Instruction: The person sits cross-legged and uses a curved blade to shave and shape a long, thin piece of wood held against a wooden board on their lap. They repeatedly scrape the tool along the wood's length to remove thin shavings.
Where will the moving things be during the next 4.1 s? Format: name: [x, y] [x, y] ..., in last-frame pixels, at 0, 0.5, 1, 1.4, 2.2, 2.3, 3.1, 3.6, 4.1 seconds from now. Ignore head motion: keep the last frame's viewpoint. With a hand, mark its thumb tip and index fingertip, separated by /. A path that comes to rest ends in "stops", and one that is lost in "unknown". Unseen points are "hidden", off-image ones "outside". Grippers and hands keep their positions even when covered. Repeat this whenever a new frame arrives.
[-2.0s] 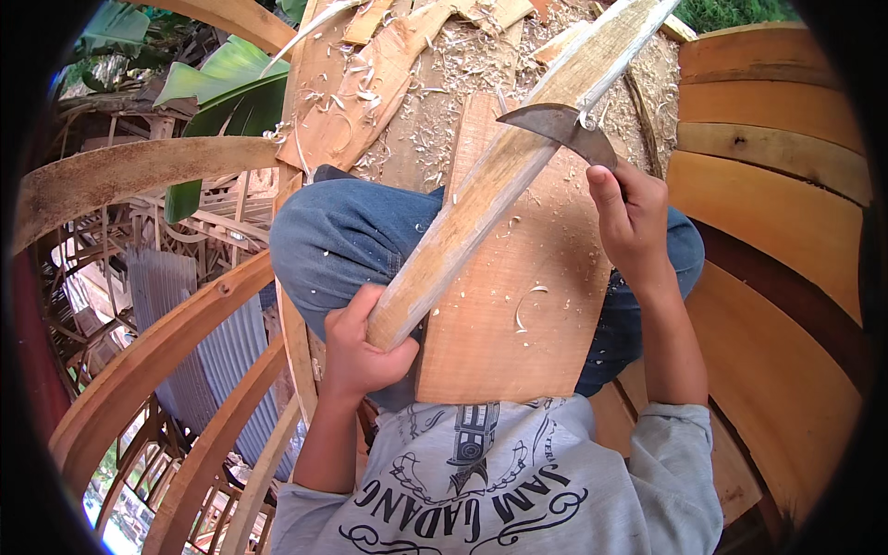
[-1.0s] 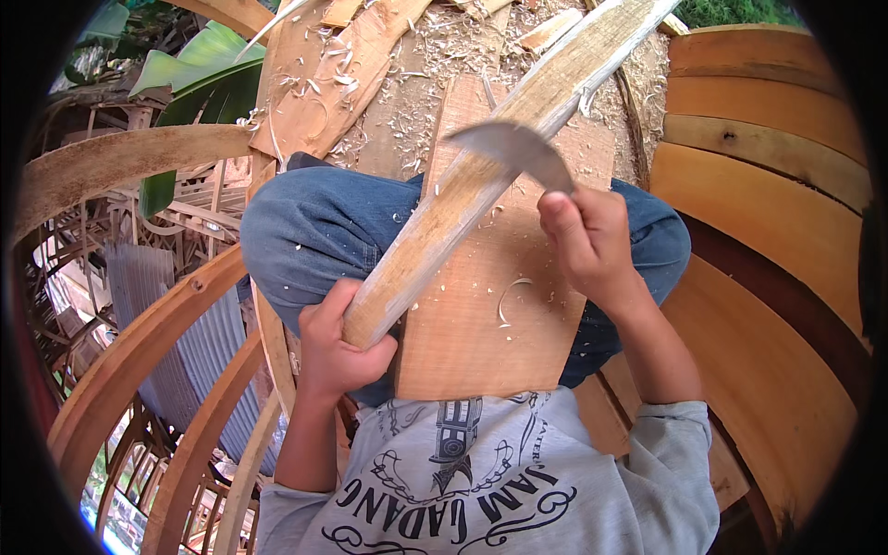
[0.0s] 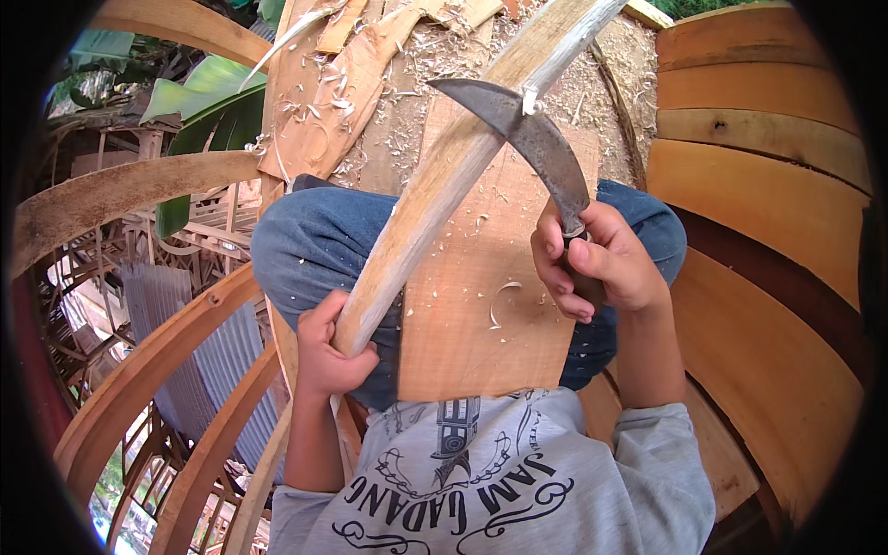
long thin wooden stick: [466, 144] [443, 135] [440, 139] [437, 137] [447, 125] [453, 113] [458, 113] stops
curved sickle knife: [544, 146] [531, 144] [526, 141] [537, 136] [556, 122] [572, 113] [492, 192] [506, 176] [499, 195]
right hand: [559, 230]/[553, 251] [522, 236]/[524, 269] [536, 213]/[540, 261] [564, 181]/[557, 231] [572, 183]/[563, 227] [573, 183]/[565, 227] [547, 205]/[559, 259] [556, 199]/[561, 248] [529, 237]/[542, 280]

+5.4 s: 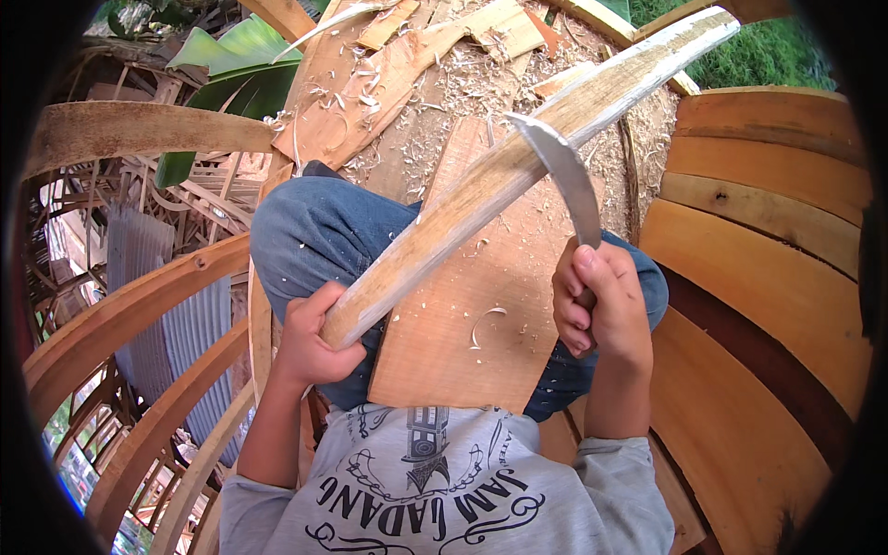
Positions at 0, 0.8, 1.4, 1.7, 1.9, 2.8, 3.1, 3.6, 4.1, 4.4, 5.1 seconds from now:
long thin wooden stick: [508, 169] [501, 187] [508, 186] [510, 181] [504, 175] [495, 155] [487, 142] [465, 151] [453, 146] [446, 134] [421, 185]
curved sickle knife: [574, 186] [557, 207] [617, 201] [483, 251] [519, 247] [684, 99] [454, 219] [659, 109] [464, 192] [461, 172] [490, 165]
left hand: [354, 336]/[352, 312] [354, 338]/[351, 315] [359, 335]/[358, 312] [351, 342]/[357, 313] [341, 351]/[355, 316] [330, 348]/[332, 325] [330, 344]/[331, 322] [329, 342]/[330, 321] [329, 339]/[331, 319] [325, 336]/[328, 317] [335, 340]/[341, 318]
right hand: [589, 241]/[585, 290] [586, 257]/[583, 307] [570, 281]/[587, 273] [488, 295]/[515, 280] [499, 286]/[530, 293] [638, 150]/[641, 209] [448, 247]/[514, 267] [623, 150]/[632, 199] [452, 225]/[526, 247] [448, 198]/[521, 216] [474, 194]/[544, 221]

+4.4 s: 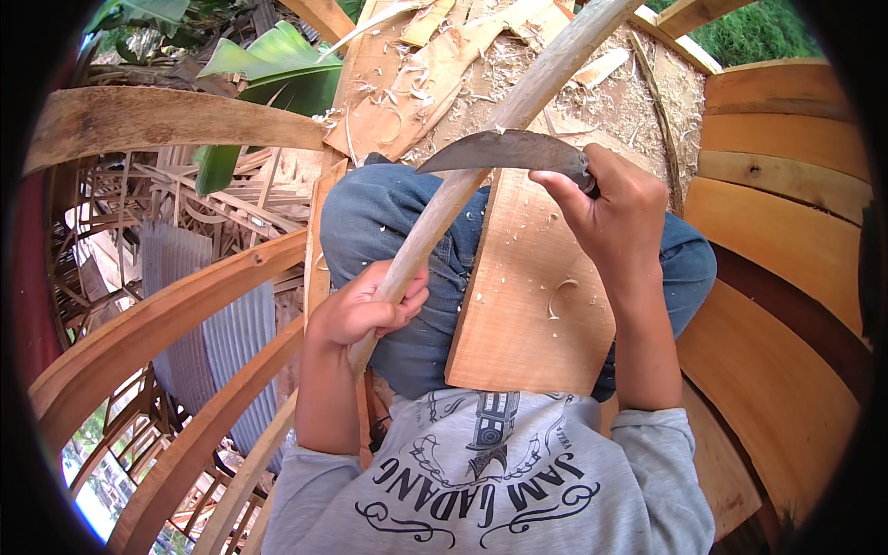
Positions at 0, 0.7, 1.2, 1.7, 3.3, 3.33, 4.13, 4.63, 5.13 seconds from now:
long thin wooden stick: [511, 118] [489, 168] [517, 139] [529, 134] [544, 126] [552, 125] [557, 128] [599, 124] [598, 130]
curved sickle knife: [533, 150] [557, 144] [682, 109] [668, 70] [711, 95] [722, 95] [648, 119] [640, 163] [714, 112]
left hand: [402, 319]/[404, 300] [412, 323]/[417, 301] [410, 324]/[406, 302] [423, 320]/[422, 294] [424, 321]/[420, 299] [423, 322]/[419, 299] [427, 313]/[430, 290] [446, 309]/[440, 290] [446, 310]/[442, 289]
right hand: [525, 174]/[589, 189] [548, 170]/[609, 194] [657, 142]/[664, 190] [655, 96]/[669, 153] [694, 116]/[700, 168] [713, 116]/[710, 168] [652, 140]/[669, 181] [644, 182]/[671, 214] [709, 129]/[712, 179]

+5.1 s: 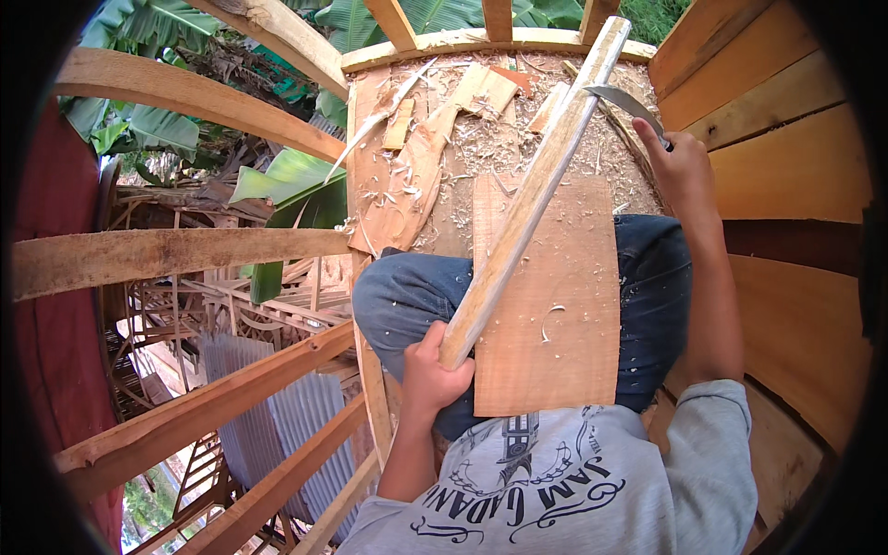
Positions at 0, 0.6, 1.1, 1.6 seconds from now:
curved sickle knife: [633, 107] [571, 180] [581, 131] [627, 64]
right hand: [629, 127]/[661, 167] [568, 197]/[623, 207] [579, 145]/[632, 174] [632, 86]/[666, 134]

